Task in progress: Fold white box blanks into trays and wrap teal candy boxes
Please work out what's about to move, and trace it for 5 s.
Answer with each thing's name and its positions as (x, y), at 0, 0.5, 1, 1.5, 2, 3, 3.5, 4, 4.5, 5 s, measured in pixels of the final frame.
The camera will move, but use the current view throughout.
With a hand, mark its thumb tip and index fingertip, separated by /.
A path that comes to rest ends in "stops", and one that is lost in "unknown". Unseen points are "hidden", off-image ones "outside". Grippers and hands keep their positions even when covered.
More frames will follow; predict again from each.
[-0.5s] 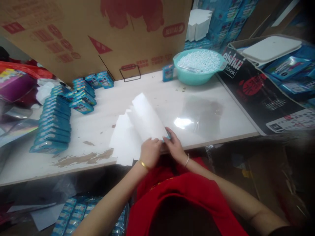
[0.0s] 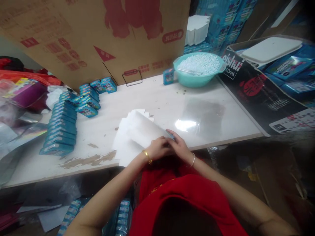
white and teal box blank: (147, 130) (163, 129) (158, 135) (158, 136) (156, 136) (155, 137) (157, 134) (158, 134) (157, 135) (161, 143)
left hand: (172, 149)/(172, 146) (158, 138)/(154, 141) (160, 140)/(161, 136) (160, 141)/(162, 137) (161, 139)/(163, 138) (165, 149)/(163, 141) (153, 147)/(155, 143) (152, 146)/(154, 146) (155, 147)/(155, 148) (162, 145)/(166, 139)
right hand: (169, 137)/(166, 130) (176, 123)/(175, 117) (165, 145)/(165, 131) (165, 148)/(165, 133) (164, 148)/(164, 131) (163, 151)/(164, 136) (163, 148)/(164, 137) (164, 147)/(169, 141) (163, 147)/(170, 142) (175, 156)/(170, 144)

